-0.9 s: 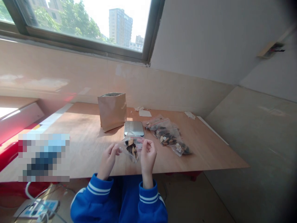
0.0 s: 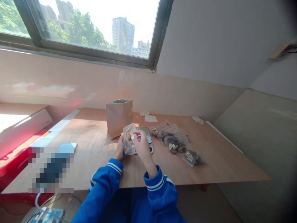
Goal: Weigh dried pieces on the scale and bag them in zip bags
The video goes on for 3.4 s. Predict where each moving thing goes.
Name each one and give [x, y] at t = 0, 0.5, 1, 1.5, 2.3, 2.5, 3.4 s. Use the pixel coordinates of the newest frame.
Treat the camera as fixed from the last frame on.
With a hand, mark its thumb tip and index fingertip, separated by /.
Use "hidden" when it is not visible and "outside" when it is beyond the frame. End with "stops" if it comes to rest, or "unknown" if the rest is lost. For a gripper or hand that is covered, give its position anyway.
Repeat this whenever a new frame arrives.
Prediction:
bunch of dark dried pieces: hidden [126, 139] [127, 142] [127, 135] [127, 112] [124, 98] hidden
left hand: [124, 133]/[132, 134] [124, 134]/[127, 133] [122, 134]/[127, 134] [120, 135]/[126, 133] [119, 136]/[126, 132] [119, 136]/[127, 133] [118, 135]/[124, 134]
right hand: [136, 135]/[134, 134] [124, 141]/[124, 142] [124, 152]/[126, 147] [125, 138]/[123, 138] [127, 107]/[124, 107] [125, 94]/[120, 94] [113, 107]/[116, 109]

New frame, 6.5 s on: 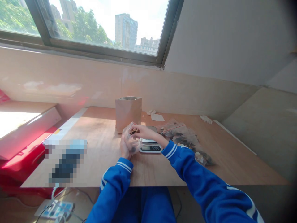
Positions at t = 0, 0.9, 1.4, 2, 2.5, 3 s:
bunch of dark brown dried slices: [134, 131] [139, 106] [131, 89] hidden hidden hidden
flat square dried piece: hidden hidden [115, 140] [115, 140] [110, 134] [103, 126]
right hand: [133, 136]/[130, 135] [135, 109]/[136, 109] [130, 90]/[129, 90] [128, 99]/[130, 102] [105, 146]/[105, 143] [107, 126]/[106, 127]

